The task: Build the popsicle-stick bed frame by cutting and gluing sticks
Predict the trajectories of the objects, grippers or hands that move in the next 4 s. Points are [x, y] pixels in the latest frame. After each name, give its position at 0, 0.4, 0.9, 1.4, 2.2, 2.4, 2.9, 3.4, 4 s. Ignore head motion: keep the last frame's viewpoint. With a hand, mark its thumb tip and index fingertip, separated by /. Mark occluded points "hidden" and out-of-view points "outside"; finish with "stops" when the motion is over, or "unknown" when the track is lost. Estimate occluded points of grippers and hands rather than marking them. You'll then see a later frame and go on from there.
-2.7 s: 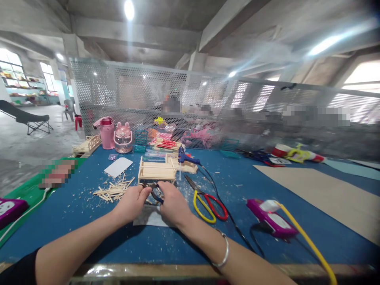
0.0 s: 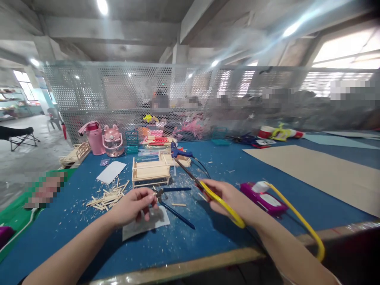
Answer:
scissors with red and yellow handles: [204, 188] [171, 179] [161, 188] [162, 189] [162, 185] [166, 182] [170, 179] [167, 182] [166, 186]
short wooden stick: [154, 195] [148, 180] [143, 185] [143, 185] [151, 188] [152, 191] [148, 179] [152, 175] [149, 182]
left hand: [157, 193]/[154, 202] [153, 180]/[153, 182] [147, 183]/[148, 186] [146, 184]/[151, 186] [151, 189]/[155, 189] [155, 193]/[156, 191] [154, 178]/[151, 183] [156, 177]/[156, 181] [151, 183]/[153, 181]
right hand: [207, 199]/[195, 183] [159, 188]/[161, 173] [154, 214]/[154, 180] [154, 217]/[151, 180] [151, 192]/[153, 187] [154, 186]/[156, 182] [159, 181]/[161, 177] [155, 202]/[155, 176] [156, 211]/[155, 179]

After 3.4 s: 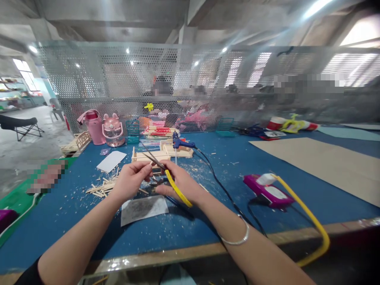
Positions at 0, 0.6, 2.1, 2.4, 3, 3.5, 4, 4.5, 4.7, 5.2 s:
short wooden stick: [151, 165] [148, 172] [150, 168] [148, 170] [147, 174] [141, 164] [158, 176] [153, 173] [142, 166] [156, 176]
left hand: [155, 166]/[155, 170] [149, 172]/[152, 170] [151, 169]/[154, 168] [150, 170]/[151, 174] [148, 172]/[150, 178] [150, 167]/[145, 168] [158, 177]/[159, 177] [154, 174]/[156, 174] [148, 165]/[147, 166] [156, 175]/[157, 179]
right hand: [154, 191]/[155, 166] [155, 200]/[155, 168] [154, 188]/[155, 168] [156, 197]/[154, 169] [155, 190]/[155, 173] [159, 170]/[159, 170] [159, 174]/[161, 165] [156, 175]/[158, 168] [157, 171]/[160, 166] [155, 175]/[161, 164]

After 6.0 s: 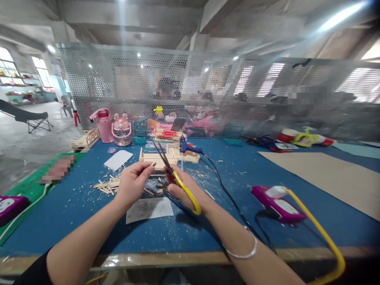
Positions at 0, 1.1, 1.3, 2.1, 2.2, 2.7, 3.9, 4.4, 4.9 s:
scissors with red and yellow handles: [173, 175] [170, 178] [170, 178] [170, 180] [170, 179] [172, 181] [170, 182] [170, 180] [173, 175]
short wooden stick: [153, 165] [152, 169] [152, 170] [154, 168] [154, 166] [154, 174] [152, 174] [153, 170] [148, 166]
left hand: [154, 167]/[156, 165] [154, 170]/[158, 168] [154, 170]/[158, 169] [156, 171]/[158, 171] [155, 168]/[158, 169] [155, 172]/[159, 176] [154, 174]/[160, 175] [154, 172]/[158, 175] [156, 166]/[154, 168]
right hand: [168, 188]/[162, 173] [158, 201]/[161, 172] [158, 203]/[161, 172] [160, 194]/[160, 181] [161, 194]/[157, 176] [161, 204]/[160, 172] [159, 195]/[161, 181] [159, 190]/[163, 182] [163, 181]/[163, 175]

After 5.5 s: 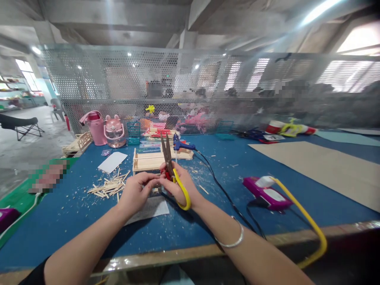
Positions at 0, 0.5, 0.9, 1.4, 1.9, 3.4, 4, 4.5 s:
scissors with red and yellow handles: [171, 170] [165, 174] [163, 176] [162, 177] [169, 171] [207, 187] stops
short wooden stick: [158, 179] [145, 166] [144, 171] [145, 171] [148, 169] [149, 195] hidden hidden
left hand: [157, 180]/[161, 179] [147, 169]/[148, 167] [145, 170]/[148, 169] [146, 171]/[149, 171] [148, 171]/[149, 169] [144, 205]/[146, 201] stops
right hand: [158, 180]/[161, 170] [153, 188]/[157, 168] [151, 194]/[154, 168] [149, 194]/[154, 170] [161, 180]/[164, 170] [155, 198]/[151, 201] [150, 198]/[150, 199] [149, 199]/[151, 202]

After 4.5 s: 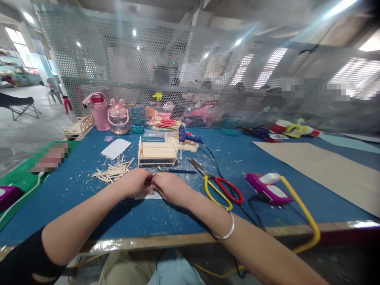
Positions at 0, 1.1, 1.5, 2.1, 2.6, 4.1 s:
gray sandpaper sheet: [152, 195] [160, 195] [159, 193] [159, 193] [159, 192] [166, 195]
left hand: [151, 193]/[151, 190] [152, 197]/[155, 196] [152, 197]/[153, 196] [152, 198]/[153, 197] [153, 198]/[153, 197] [156, 182]/[163, 179]
right hand: [154, 188]/[156, 191] [162, 192]/[164, 194] [160, 197]/[163, 199] [161, 200]/[164, 201] [161, 200]/[164, 201] [164, 183]/[158, 170]

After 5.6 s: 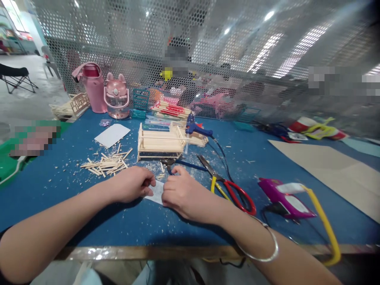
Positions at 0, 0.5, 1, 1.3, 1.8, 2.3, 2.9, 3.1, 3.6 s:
gray sandpaper sheet: [157, 192] [155, 192] [151, 195] [151, 195] [157, 193] [151, 193] [151, 194] [160, 194] [165, 197]
left hand: [151, 192]/[151, 188] [151, 192]/[151, 188] [150, 191]/[150, 188] [151, 192]/[151, 188] [151, 192]/[152, 188] [151, 191]/[151, 188] [152, 191]/[151, 188] [153, 191]/[151, 187] [164, 189]/[160, 190]
right hand: [160, 199]/[166, 202] [160, 199]/[165, 203] [158, 199]/[161, 201] [158, 201]/[160, 202] [159, 202]/[162, 203] [158, 201]/[160, 201] [158, 202]/[159, 201] [164, 191]/[165, 197] [162, 181]/[164, 190]

